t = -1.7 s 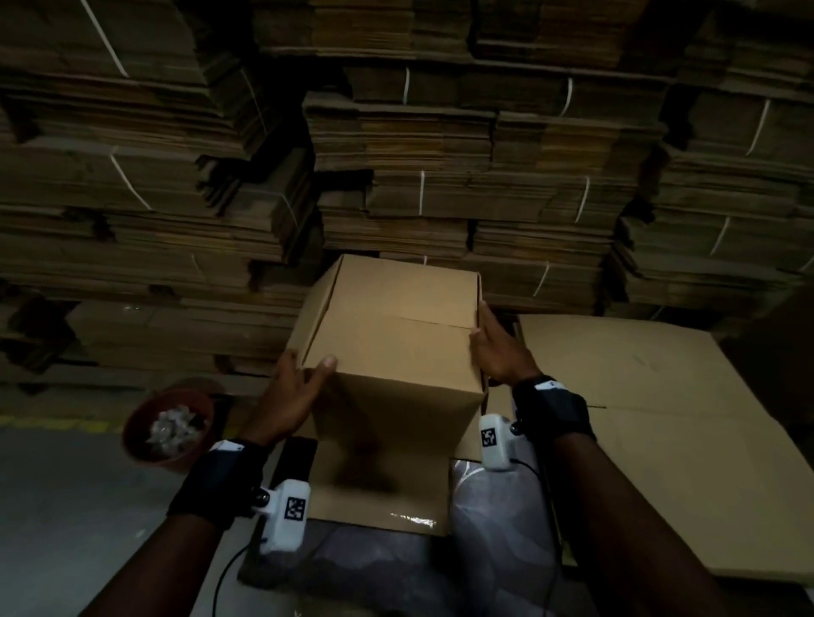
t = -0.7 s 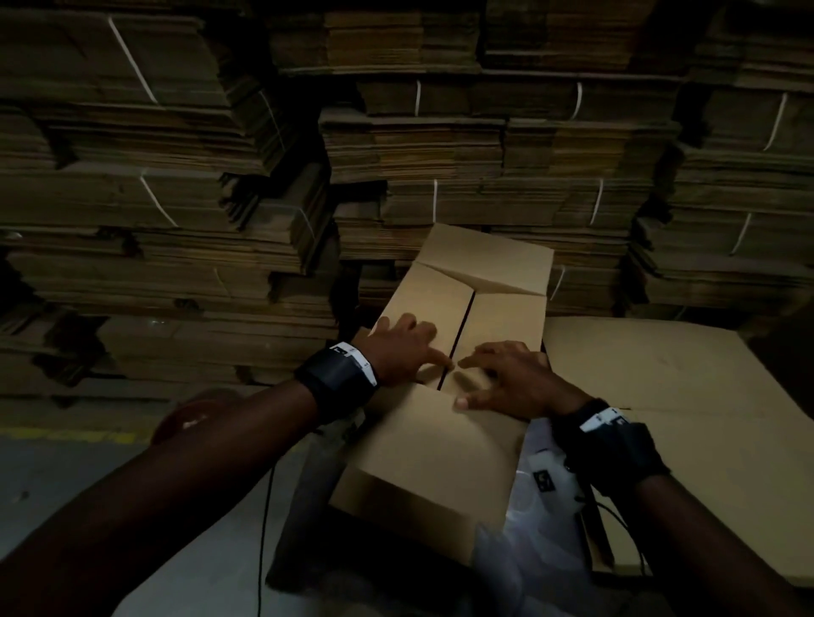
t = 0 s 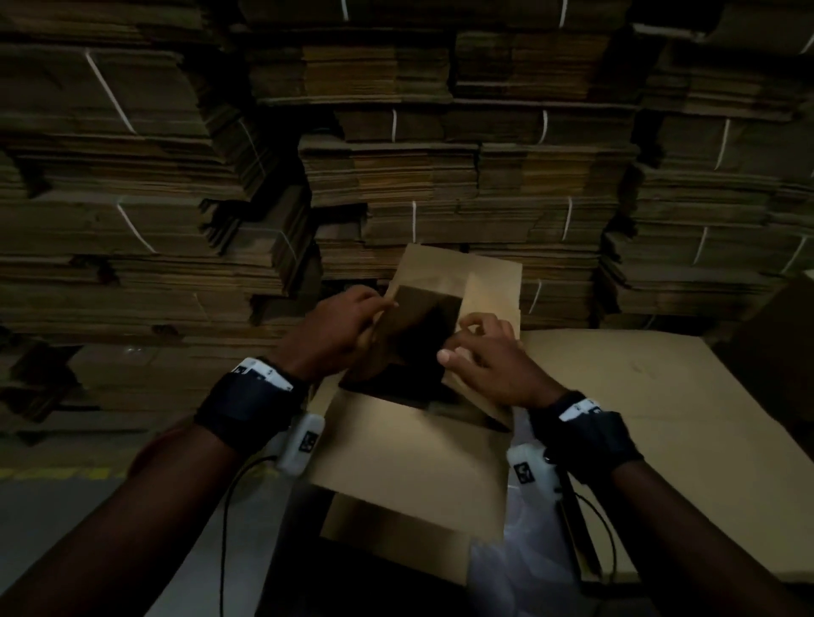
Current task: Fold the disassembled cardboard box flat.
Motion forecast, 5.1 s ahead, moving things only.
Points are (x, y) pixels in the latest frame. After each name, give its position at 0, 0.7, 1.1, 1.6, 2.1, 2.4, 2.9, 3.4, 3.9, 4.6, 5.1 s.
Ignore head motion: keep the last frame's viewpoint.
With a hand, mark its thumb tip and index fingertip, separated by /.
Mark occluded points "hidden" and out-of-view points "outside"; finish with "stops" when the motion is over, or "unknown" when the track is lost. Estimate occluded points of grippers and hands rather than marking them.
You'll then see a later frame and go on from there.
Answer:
brown cardboard box: (426, 388) (439, 392) (438, 395) (423, 384) (419, 402) (436, 410) (421, 401) (360, 497) (358, 503) (454, 521) (729, 538)
left hand: (378, 323)/(395, 302) (381, 439)/(345, 364) (400, 438)/(358, 379) (347, 473)/(285, 442) (388, 381)/(358, 353) (373, 368)/(339, 343) (345, 364)/(331, 365) (252, 448)/(235, 437) (239, 495)/(234, 484) (311, 491)/(305, 448) (603, 432)/(594, 393)
right hand: (441, 358)/(441, 359) (491, 466)/(529, 374) (504, 435)/(529, 368) (347, 423)/(356, 412) (458, 381)/(441, 381) (516, 369)/(504, 374) (440, 401)/(472, 363) (374, 488)/(391, 463) (470, 534)/(506, 539) (592, 584)/(597, 555) outside

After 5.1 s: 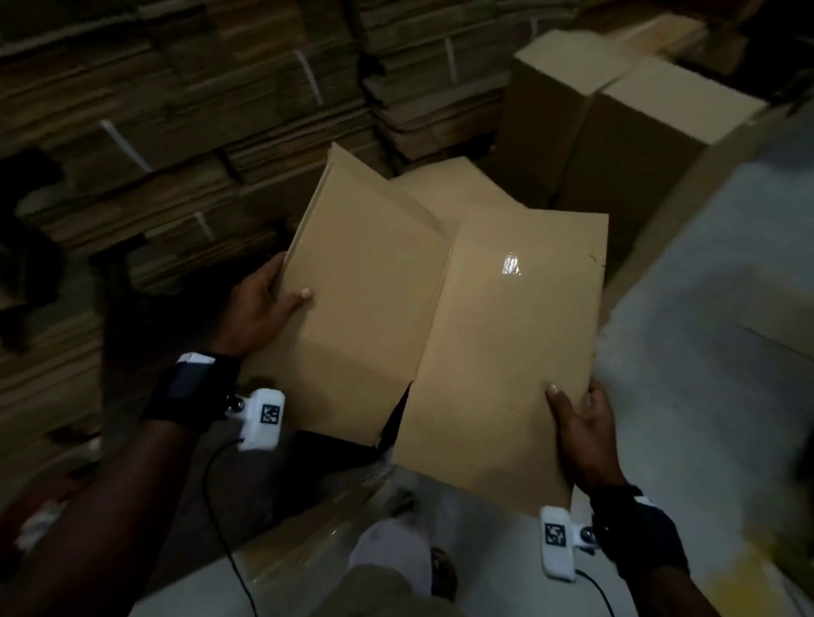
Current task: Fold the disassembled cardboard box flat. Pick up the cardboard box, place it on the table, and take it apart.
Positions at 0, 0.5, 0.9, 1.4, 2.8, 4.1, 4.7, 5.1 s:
brown cardboard box: (435, 324) (465, 272) (444, 262) (439, 252) (444, 270) (421, 263) stops
brown cardboard box: (655, 153) (655, 153) (655, 153) (655, 153) (655, 153) (655, 153) (656, 142) (670, 143)
left hand: (311, 291)/(302, 258) (385, 201)/(383, 187) (371, 165)/(354, 163) (372, 165)/(356, 158) (381, 205)/(360, 199) (730, 219)/(717, 217) (724, 103)/(669, 101) (764, 101)/(689, 102)
right hand: (554, 385)/(567, 370) (548, 335)/(557, 332) (533, 310)/(539, 307) (449, 315)/(459, 333) (475, 315)/(529, 324) (785, 225)/(791, 218) (769, 82)/(763, 79) (782, 86)/(755, 77)

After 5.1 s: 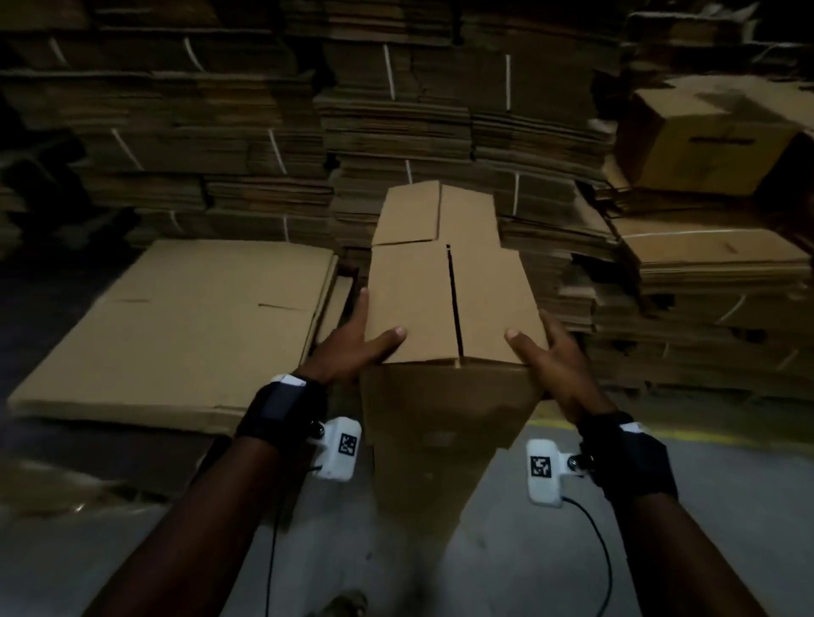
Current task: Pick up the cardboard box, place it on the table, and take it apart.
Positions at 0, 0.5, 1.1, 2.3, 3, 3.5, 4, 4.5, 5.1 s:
brown cardboard box: (452, 337) (378, 468) outside outside outside outside outside outside outside
left hand: (404, 323)/(363, 285) (309, 552)/(230, 488) outside outside outside outside outside outside outside
right hand: (507, 328)/(527, 308) (450, 491)/(475, 412) outside/(134, 547) outside outside outside outside outside outside

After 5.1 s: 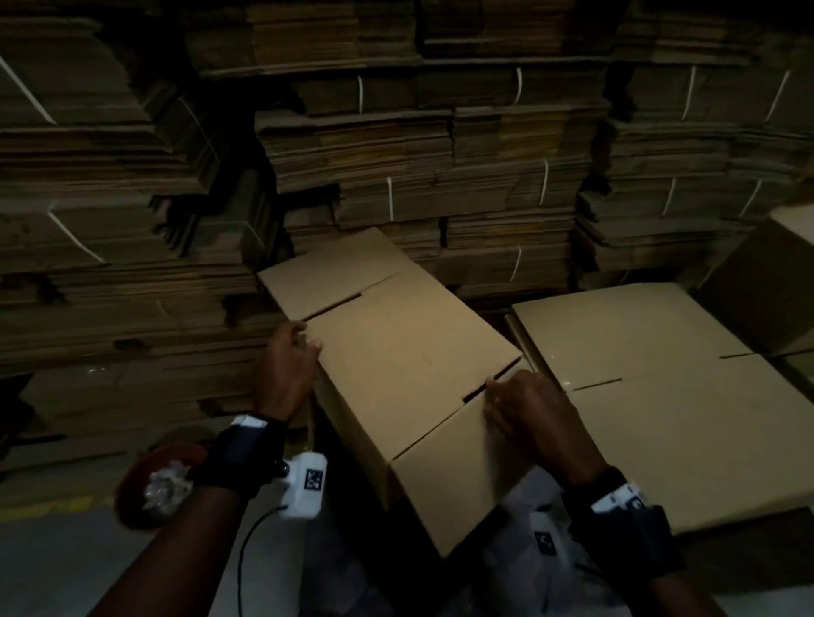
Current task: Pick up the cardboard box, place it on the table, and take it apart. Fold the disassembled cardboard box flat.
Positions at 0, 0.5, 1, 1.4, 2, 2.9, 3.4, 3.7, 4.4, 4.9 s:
brown cardboard box: (407, 382) (408, 383) (397, 377) (405, 374) (408, 366) (401, 361) (435, 372) (438, 373) (436, 366) (439, 352)
strip of clear packing tape: hidden hidden hidden hidden hidden hidden (386, 448) (416, 434) (435, 367) (440, 328)
left hand: (318, 341)/(305, 325) (410, 386)/(418, 376) (379, 340)/(390, 334) (297, 350)/(260, 374) (372, 429)/(322, 378) (333, 434)/(304, 410) (348, 380)/(339, 375) (358, 374)/(356, 397) (341, 350)/(322, 337) (344, 336)/(326, 293)
right hand: (490, 411)/(489, 404) (447, 428)/(448, 389) (408, 395)/(404, 391) (540, 342)/(537, 328) (471, 422)/(484, 357) (390, 392)/(358, 384) (517, 317)/(514, 313) (496, 379)/(503, 362) (513, 383)/(536, 352) (551, 310)/(534, 283)

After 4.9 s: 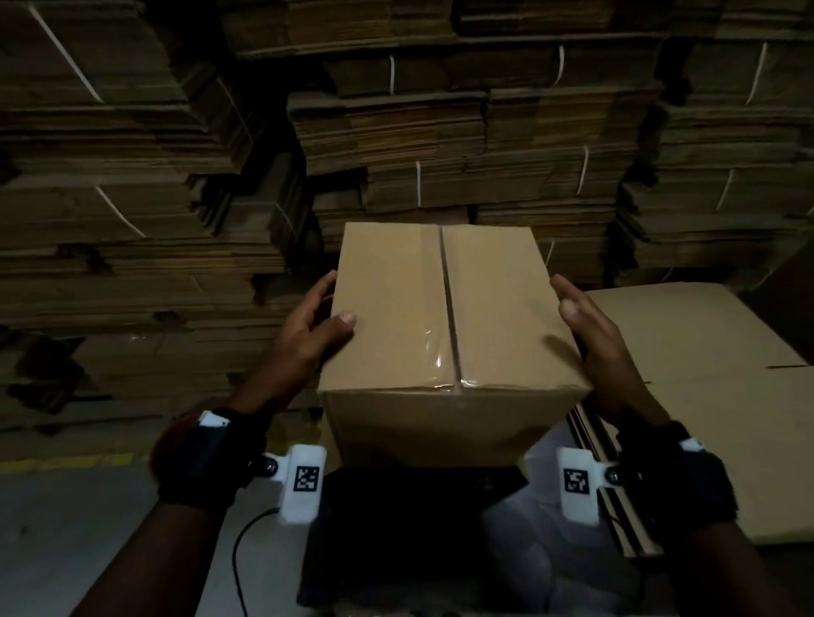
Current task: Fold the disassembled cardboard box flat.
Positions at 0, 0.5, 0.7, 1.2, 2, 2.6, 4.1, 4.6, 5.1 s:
brown cardboard box: (448, 337) (439, 351) (438, 357) (434, 357) (431, 357) (432, 357) (428, 369) (432, 374) (431, 377)
strip of clear packing tape: (448, 312) (438, 329) (438, 335) (438, 335) (438, 342) (441, 365) (426, 300) (430, 283) (428, 254)
left hand: (352, 314)/(339, 272) (367, 340)/(349, 304) (368, 343)/(352, 312) (471, 436)/(437, 389) (432, 353)/(438, 351) (448, 390)/(453, 379) (420, 309)/(416, 295) (422, 277)/(425, 288) (422, 262)/(424, 259)
right hand: (566, 299)/(554, 271) (503, 321)/(520, 299) (496, 332)/(518, 304) stops

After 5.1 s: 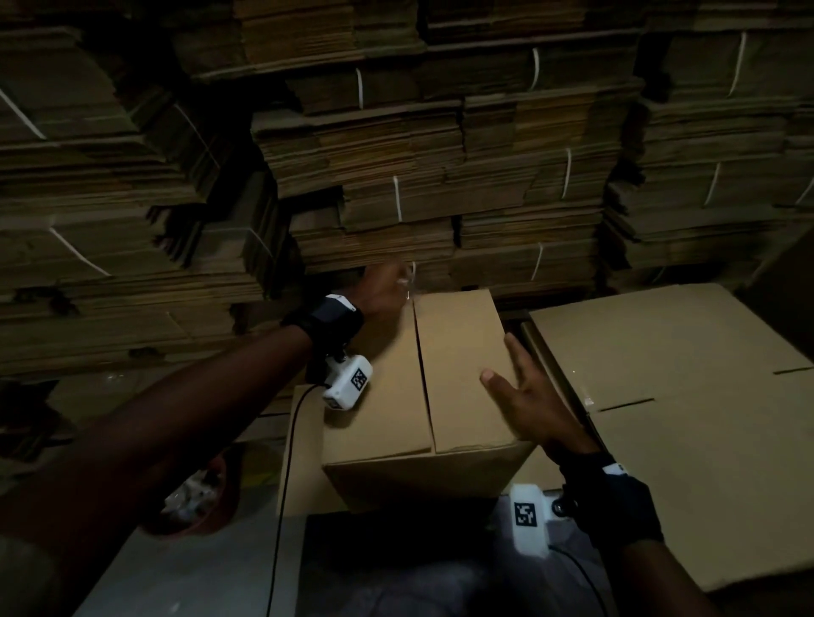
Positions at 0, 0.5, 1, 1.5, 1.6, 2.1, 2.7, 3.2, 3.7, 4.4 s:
strip of clear packing tape: (408, 280) (416, 307) (408, 272) (384, 276) (378, 302) (250, 556) outside (23, 555) (98, 471) hidden
left hand: (402, 291)/(404, 286) (414, 310)/(413, 315) (403, 259)/(406, 265) (408, 282)/(408, 280) (402, 302)/(403, 305) (232, 546)/(259, 522) outside (23, 554)/(30, 543) (85, 472)/(75, 462) (47, 469)/(40, 467)
right hand: (484, 370)/(508, 330) (483, 371)/(507, 329) (483, 370)/(507, 329) (485, 369)/(507, 331) (485, 370)/(506, 332) (373, 506)/(366, 445) outside/(84, 612) (86, 514)/(97, 489) (119, 455)/(128, 441) (93, 446)/(106, 436)

